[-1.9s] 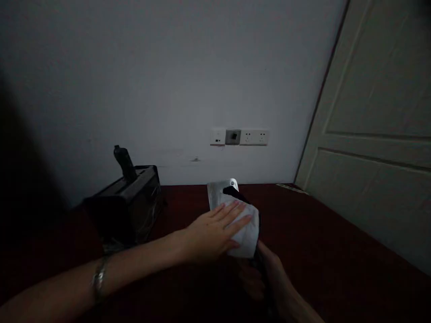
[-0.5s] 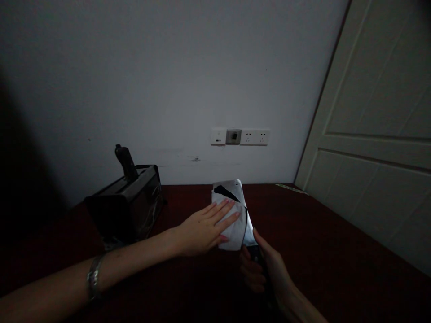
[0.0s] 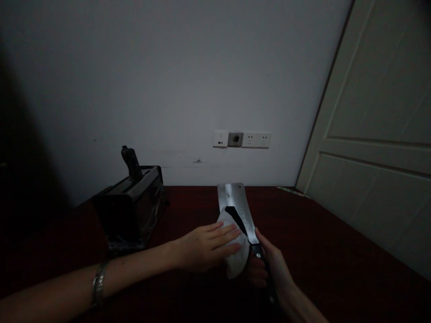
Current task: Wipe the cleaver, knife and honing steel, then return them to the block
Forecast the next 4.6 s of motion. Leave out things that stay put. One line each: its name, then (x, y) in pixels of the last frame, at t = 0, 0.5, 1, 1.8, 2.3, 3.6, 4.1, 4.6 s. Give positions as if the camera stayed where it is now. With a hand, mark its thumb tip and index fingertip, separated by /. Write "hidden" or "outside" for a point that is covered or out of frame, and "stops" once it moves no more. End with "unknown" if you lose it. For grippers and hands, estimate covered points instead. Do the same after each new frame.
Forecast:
steel cleaver with black handle: (245, 226) (244, 226) (241, 228) (237, 211) (237, 205) (223, 201) (226, 201) (227, 204)
white and black wiping cloth: (234, 242) (222, 281) (223, 289) (217, 292) stops
left hand: (221, 258)/(238, 247) (209, 295)/(225, 292) (221, 299)/(230, 295) (242, 257)/(235, 282) (222, 205)/(233, 230) (223, 211)/(235, 212) (228, 210)/(239, 225) (222, 208)/(227, 227)
right hand: (254, 232)/(260, 261) (254, 226)/(254, 251) (252, 229)/(250, 256) (246, 208)/(241, 228) (245, 201)/(237, 217) (230, 205)/(216, 216) unknown

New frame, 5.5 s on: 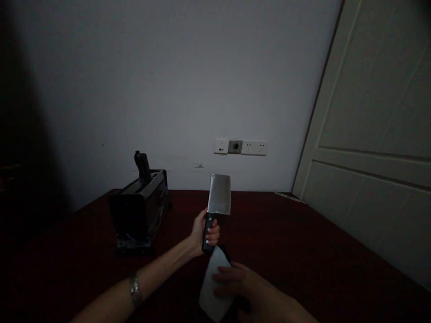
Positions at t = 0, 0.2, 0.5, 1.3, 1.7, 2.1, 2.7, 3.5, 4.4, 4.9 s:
steel cleaver with black handle: (217, 205) (216, 209) (217, 214) (220, 219) (217, 218) (219, 223) (216, 217) (213, 222) (216, 225) (213, 228)
white and black wiping cloth: (217, 283) (215, 282) (236, 258) (233, 176) (218, 196) (221, 190) (219, 186) (221, 192) (222, 201) (211, 204)
left hand: (209, 209)/(212, 225) (207, 213)/(210, 229) (208, 219)/(211, 235) (210, 224)/(215, 240) (207, 221)/(210, 237) (206, 225)/(210, 246) (207, 218)/(208, 238) (205, 224)/(204, 244) (205, 228)/(207, 250) (207, 229)/(210, 254)
right hand: (242, 320)/(217, 293) (236, 305)/(211, 289) (239, 260)/(230, 255) (233, 179)/(230, 175) (222, 203)/(210, 197) (223, 197)/(213, 191) (217, 191)/(210, 186) (223, 193)/(215, 188) (225, 208)/(215, 199) (214, 210)/(202, 200)

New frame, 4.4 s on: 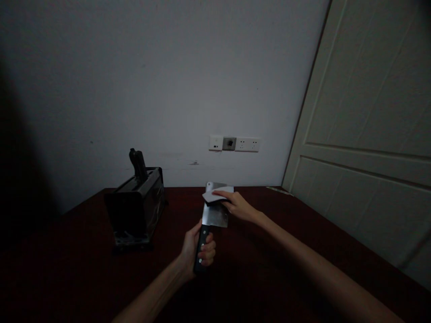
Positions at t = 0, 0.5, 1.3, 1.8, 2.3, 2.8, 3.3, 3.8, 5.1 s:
steel cleaver with black handle: (213, 218) (210, 221) (215, 220) (217, 222) (211, 203) (210, 203) (215, 219) stops
white and black wiping cloth: (218, 196) (208, 198) (215, 186) (213, 185) (211, 216) (217, 207) (220, 187) (217, 194) (216, 197)
right hand: (221, 202)/(211, 193) (210, 204)/(199, 195) (215, 191)/(207, 181) (213, 191)/(205, 181) (215, 225)/(203, 212) (222, 216)/(211, 204) (222, 194)/(213, 183) (220, 204)/(209, 193) (219, 206)/(208, 195)

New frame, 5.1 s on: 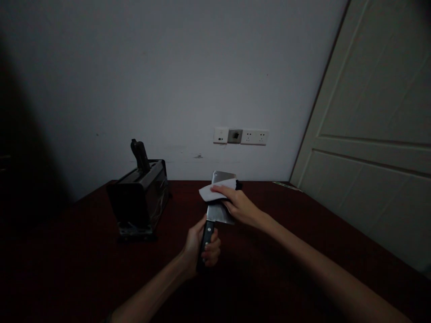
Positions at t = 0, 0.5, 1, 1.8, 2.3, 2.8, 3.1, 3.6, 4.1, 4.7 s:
steel cleaver with black handle: (218, 214) (215, 193) (214, 208) (214, 206) (220, 196) (219, 196) (213, 203) (207, 200) (207, 202) (211, 197)
white and black wiping cloth: (220, 191) (216, 204) (219, 202) (225, 211) (224, 208) (224, 207) (224, 206) (217, 202) stops
left hand: (209, 216)/(212, 240) (204, 214)/(208, 234) (212, 226)/(209, 235) (212, 232)/(209, 237) (212, 234)/(210, 239) (214, 234)/(211, 240) (211, 231)/(209, 236) (206, 226)/(203, 231) stops
right hand: (223, 200)/(211, 189) (223, 212)/(209, 203) (224, 214)/(211, 203) (224, 223)/(210, 217) (220, 224)/(209, 218) (215, 221)/(207, 217) (217, 218)/(211, 217) (210, 214)/(204, 213) (209, 216)/(202, 214) (208, 217)/(199, 214)

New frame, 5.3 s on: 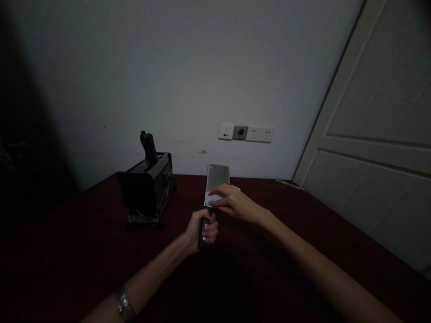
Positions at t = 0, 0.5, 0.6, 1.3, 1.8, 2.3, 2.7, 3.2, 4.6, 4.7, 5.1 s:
steel cleaver with black handle: (215, 193) (222, 203) (221, 204) (218, 199) (215, 196) stops
white and black wiping cloth: (222, 196) (229, 188) (229, 189) (249, 188) (254, 195) (251, 200) (250, 204) (233, 203) (225, 207) stops
left hand: (212, 218)/(209, 222) (216, 222)/(214, 226) (216, 221)/(216, 226) (213, 206)/(219, 215) (218, 209)/(217, 215) (225, 216)/(216, 216) (223, 215)/(218, 218) (222, 215)/(219, 218) (225, 220)/(222, 226) stops
right hand: (216, 210)/(207, 207) (221, 194)/(213, 191) (225, 190)/(217, 186) (258, 175)/(256, 171) (259, 180)/(253, 179) (249, 186)/(246, 183) (244, 184)/(241, 185) (227, 203)/(225, 199) (221, 210)/(219, 206) (220, 210)/(218, 206) (217, 208)/(216, 203)

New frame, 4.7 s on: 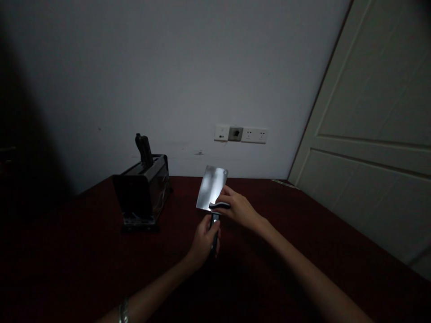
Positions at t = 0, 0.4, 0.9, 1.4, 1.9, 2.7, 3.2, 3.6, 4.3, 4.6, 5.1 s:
steel cleaver with black handle: (211, 199) (210, 198) (211, 196) (210, 199) (208, 199) (208, 198) (209, 198) (208, 198) (212, 196) (213, 192) (214, 186)
white and black wiping cloth: (221, 207) (219, 206) (220, 204) (221, 205) (219, 205) (217, 204) (215, 206) (229, 204) (239, 220) stops
left hand: (221, 220)/(218, 226) (220, 218)/(217, 223) (221, 217)/(219, 222) (219, 216)/(217, 221) (218, 216)/(215, 221) (219, 217)/(216, 221) (219, 218)/(216, 223) (217, 214)/(215, 219) (219, 213)/(217, 218) (220, 205)/(221, 210) (221, 190)/(223, 195)
right hand: (216, 211)/(215, 207) (213, 209)/(212, 204) (215, 209)/(212, 203) (215, 209)/(215, 204) (213, 209)/(213, 205) (212, 209)/(211, 205) (210, 210)/(211, 206) (222, 206)/(224, 205) (227, 229)/(227, 214) (239, 230)/(237, 203) (225, 225)/(222, 199)

